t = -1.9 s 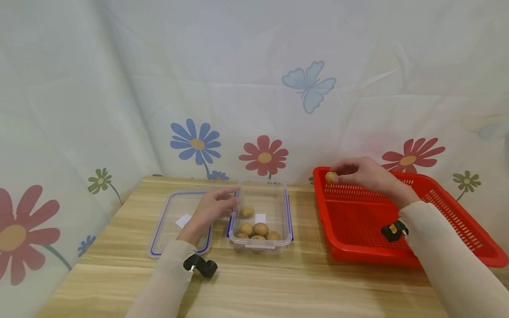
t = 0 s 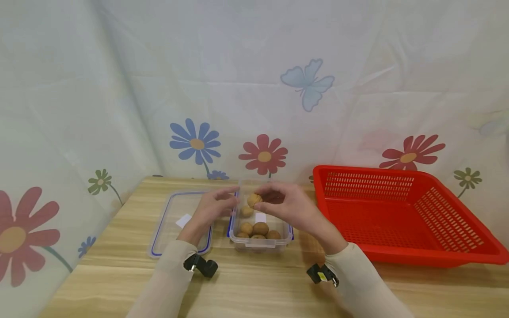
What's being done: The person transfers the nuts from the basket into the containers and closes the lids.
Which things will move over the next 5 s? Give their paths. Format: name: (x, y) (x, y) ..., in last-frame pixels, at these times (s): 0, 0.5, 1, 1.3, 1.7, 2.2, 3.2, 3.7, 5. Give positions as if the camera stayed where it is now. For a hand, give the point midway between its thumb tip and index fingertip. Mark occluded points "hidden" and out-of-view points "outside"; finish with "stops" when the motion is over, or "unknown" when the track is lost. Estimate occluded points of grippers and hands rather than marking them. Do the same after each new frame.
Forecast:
round tan walnut: (254, 201) (252, 220) (251, 228) (252, 228) (256, 228) (269, 218) stops
left hand: (235, 193) (235, 193) (234, 193) (234, 193) (234, 193) (234, 193) (193, 189) (168, 193) (154, 208)
right hand: (250, 201) (246, 219) (245, 226) (247, 225) (249, 222) (249, 214) (215, 196) (197, 199) (198, 214)

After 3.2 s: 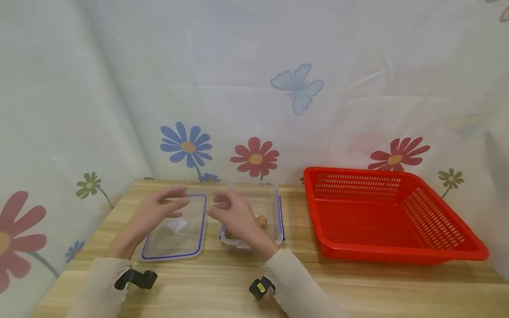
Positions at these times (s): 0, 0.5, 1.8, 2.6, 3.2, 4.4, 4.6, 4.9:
clear plastic lid with blue seal: (176, 227) (176, 227) (165, 229) (157, 217) (191, 206) (245, 194) (246, 193) (246, 188)
left hand: (185, 193) (159, 197) (145, 212) (134, 196) (165, 182) (214, 176) stops
right hand: (206, 200) (188, 204) (190, 217) (189, 206) (223, 195) (273, 187) stops

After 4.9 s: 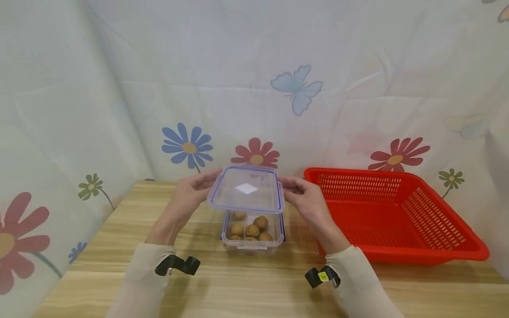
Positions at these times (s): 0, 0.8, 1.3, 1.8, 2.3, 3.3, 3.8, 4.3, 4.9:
clear plastic lid with blue seal: (247, 189) (254, 174) (253, 181) (253, 195) (251, 204) (248, 210) stops
left hand: (217, 179) (219, 179) (220, 176) (224, 184) (224, 192) (223, 197) stops
right hand: (275, 185) (276, 181) (277, 178) (275, 184) (269, 193) (266, 198) stops

